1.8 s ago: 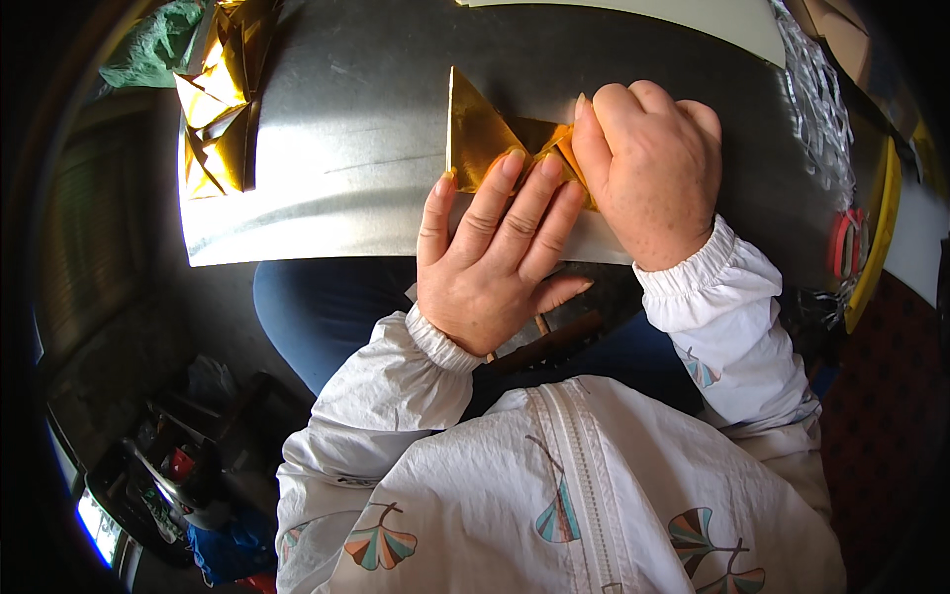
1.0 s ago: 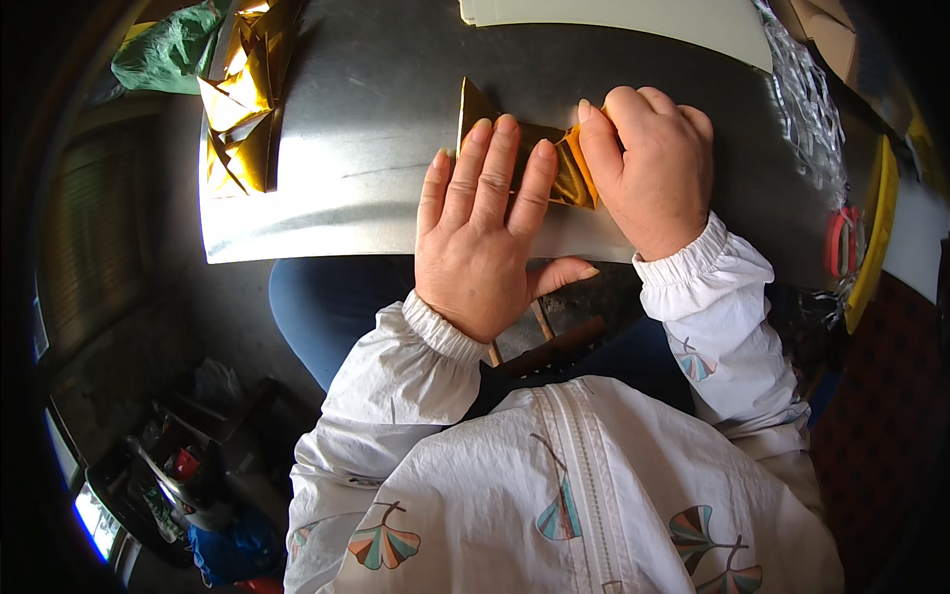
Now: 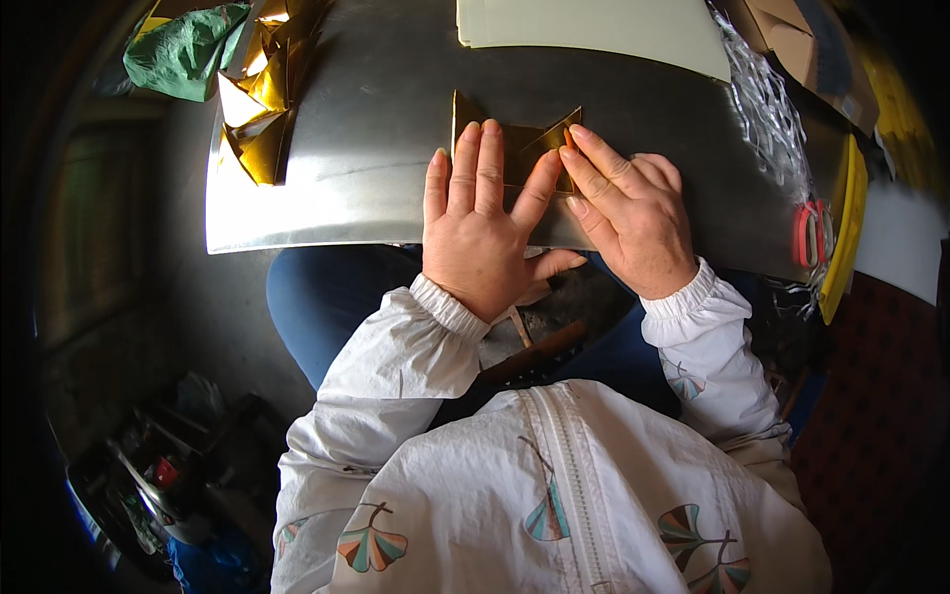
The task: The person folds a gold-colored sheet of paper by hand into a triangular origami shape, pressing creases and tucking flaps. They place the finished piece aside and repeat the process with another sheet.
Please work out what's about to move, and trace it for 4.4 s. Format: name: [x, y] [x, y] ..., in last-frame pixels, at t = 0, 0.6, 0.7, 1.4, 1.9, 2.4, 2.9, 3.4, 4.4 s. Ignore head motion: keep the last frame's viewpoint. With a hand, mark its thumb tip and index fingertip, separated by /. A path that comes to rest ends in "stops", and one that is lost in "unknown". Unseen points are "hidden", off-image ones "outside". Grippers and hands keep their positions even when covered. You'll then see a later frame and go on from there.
folded gold paper origami piece: [517, 151] [511, 153] [513, 151] [517, 141] [510, 146] [513, 174] [518, 164] [525, 164] [528, 232]
left hand: [575, 258]/[555, 153] [573, 260]/[553, 155] [574, 260]/[554, 156] [540, 251]/[505, 137] [498, 235]/[475, 120] [498, 242]/[494, 160] [499, 229]/[451, 107] [534, 269]/[551, 174] [495, 252]/[504, 228]
right hand: [581, 192]/[570, 150] [564, 182]/[561, 127] [561, 175]/[561, 120] [519, 242]/[537, 160] [528, 239]/[537, 164] [505, 256]/[519, 168] [525, 243]/[516, 164] [540, 244]/[577, 141] [560, 247]/[558, 232]

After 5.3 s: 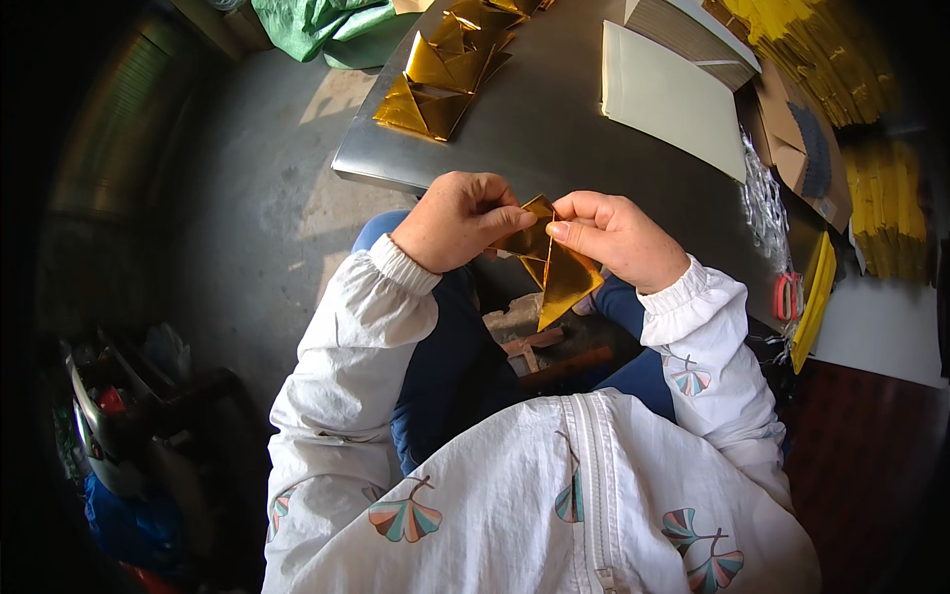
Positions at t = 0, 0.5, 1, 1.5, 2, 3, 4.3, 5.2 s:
folded gold paper origami piece: [546, 258] [487, 191] [419, 101] [426, 113] stops
gold foil sheet with white back: [671, 99] [671, 99] [671, 99] [671, 99] [671, 99] [669, 103] [630, 207] [625, 198]
left hand: [530, 214]/[515, 226] [387, 123]/[398, 140] [422, 127]/[384, 96] [471, 158]/[464, 119] [581, 130]/[593, 98] [611, 114]/[612, 102] [553, 236]/[548, 233] [529, 188]/[516, 202]
right hand: [550, 227]/[549, 236] [519, 173]/[512, 166] [465, 110]/[455, 118] [664, 147]/[680, 116] [665, 148]/[671, 131] [674, 148]/[679, 132] [712, 272]/[708, 268] [706, 208]/[704, 221]

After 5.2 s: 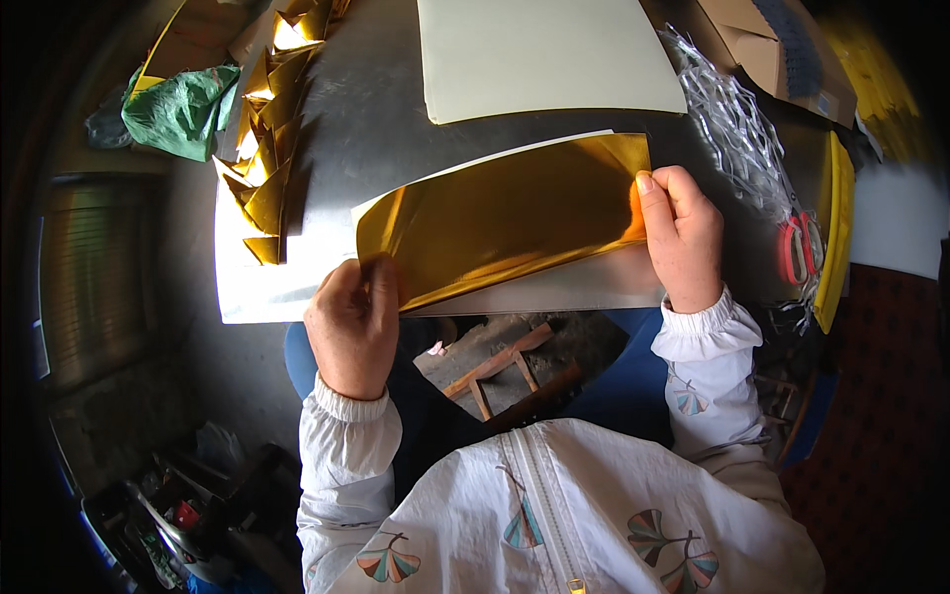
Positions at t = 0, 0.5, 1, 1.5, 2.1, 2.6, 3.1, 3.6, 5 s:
gold foil sheet with white back: [508, 218] [491, 230] [493, 234] [487, 235] [487, 231] [486, 229] [465, 220] [480, 199] [503, 199]
left hand: [383, 266]/[379, 285] [363, 252]/[368, 285] [371, 244]/[369, 285] [369, 244]/[365, 287] [366, 244]/[360, 291] [373, 239]/[364, 283] [375, 226]/[368, 252] [409, 206]/[370, 195] [420, 239]/[383, 195]
right hand: [642, 178]/[646, 195] [623, 180]/[638, 202] [631, 174]/[648, 194] [630, 176]/[648, 196] [621, 177]/[640, 196] [614, 182]/[601, 152] [518, 191]/[570, 163] [509, 186]/[568, 165] [676, 189]/[722, 153]

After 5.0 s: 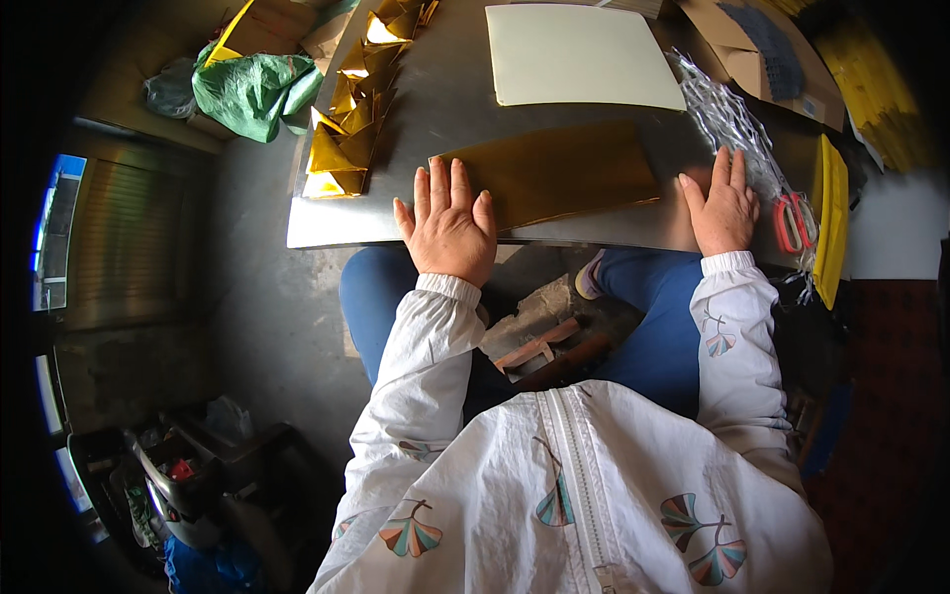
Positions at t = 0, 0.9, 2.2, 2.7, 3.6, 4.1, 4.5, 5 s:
gold foil sheet with white back: [546, 174] [593, 177] [590, 156] [591, 155] [583, 160] stops
left hand: [480, 194]/[452, 160] [529, 247]/[523, 186] [545, 260]/[512, 172] [537, 266]/[513, 173] [578, 270]/[553, 180] [576, 265]/[551, 181] [588, 259]/[543, 182] [582, 259]/[547, 183]
right hand: [682, 171]/[718, 143] [554, 239]/[551, 214] [584, 180]/[592, 186] [585, 157]/[599, 168] [590, 155]/[602, 163] [589, 158]/[599, 164] [587, 166]/[596, 165] [585, 167]/[594, 166]

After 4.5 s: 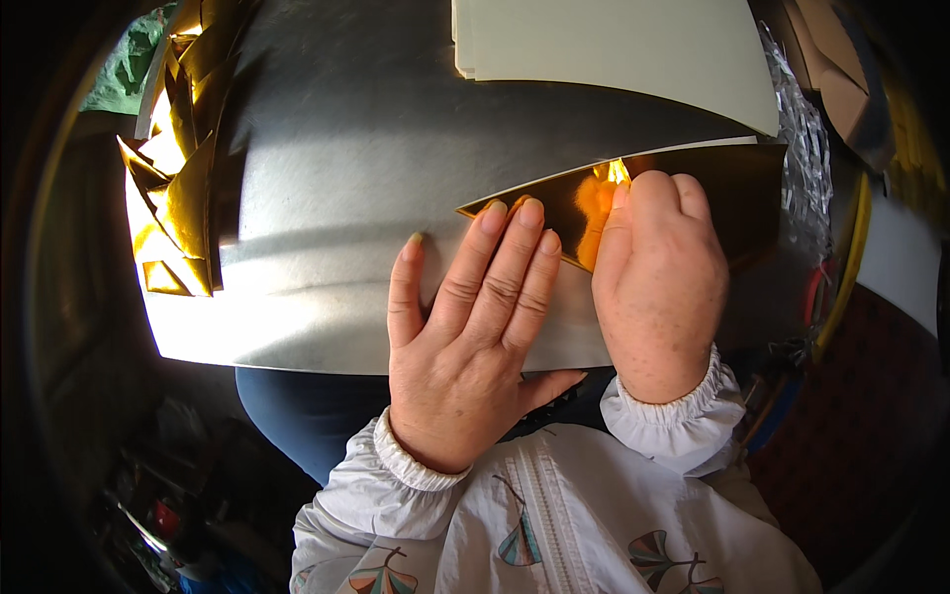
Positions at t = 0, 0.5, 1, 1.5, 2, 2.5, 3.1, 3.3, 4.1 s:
gold foil sheet with white back: [612, 200] [609, 200] [616, 196] [639, 205] [659, 202] [642, 238] [604, 267] [585, 295] [552, 301]
left hand: [591, 371]/[534, 234] [581, 366]/[539, 233] [565, 352]/[540, 226] [547, 344]/[541, 218] [556, 344]/[536, 208] [593, 252]/[481, 130] [547, 287]/[495, 112] [510, 294]/[522, 117] [490, 182]/[544, 78]
right hand: [613, 207]/[632, 213] [609, 205]/[628, 211] [628, 192]/[657, 214] [614, 301]/[655, 230] [589, 343]/[645, 273] [553, 364]/[585, 307] [684, 337]/[746, 293] [679, 315]/[692, 288] [548, 350]/[568, 343]

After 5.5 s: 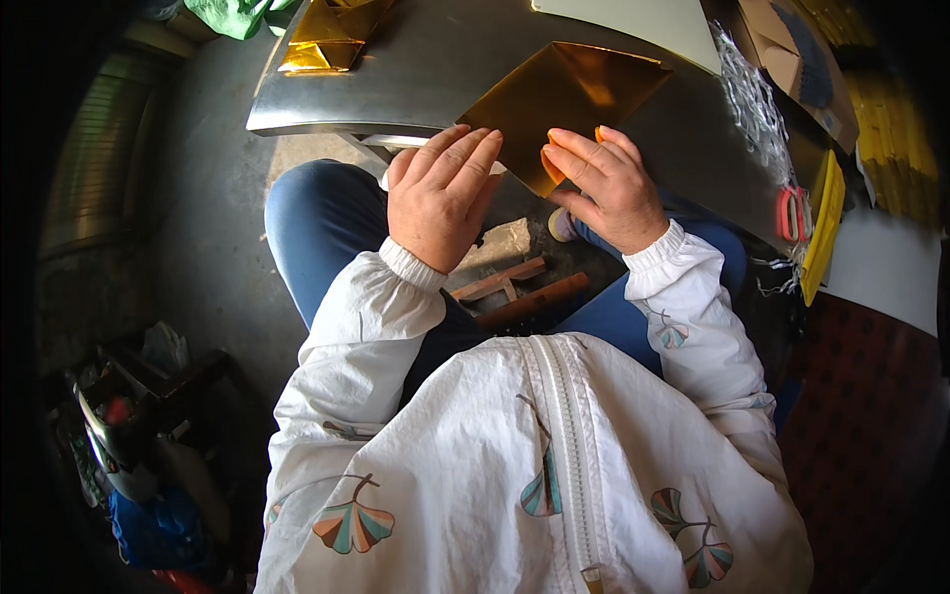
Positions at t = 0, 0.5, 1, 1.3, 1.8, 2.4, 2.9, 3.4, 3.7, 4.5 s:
gold foil sheet with white back: [561, 104] [557, 106] [553, 107] [552, 106] [551, 106] [548, 99] [563, 94] [554, 81] [552, 80] [538, 92]
left hand: [490, 174]/[498, 138] [534, 183]/[542, 194] [528, 190]/[538, 210] [529, 190]/[540, 205] [525, 183]/[539, 203] [510, 183]/[519, 193] [482, 159]/[496, 117] [477, 144]/[471, 92] [471, 137]/[459, 98] [516, 194]/[522, 139]
right hand: [558, 192]/[546, 150] [557, 179]/[538, 164] [552, 182]/[535, 165] [549, 182]/[533, 164] [554, 185]/[531, 166] [550, 173]/[537, 162] [548, 159]/[538, 141] [545, 88]/[541, 88] [547, 92]/[542, 87] [552, 92]/[547, 82]

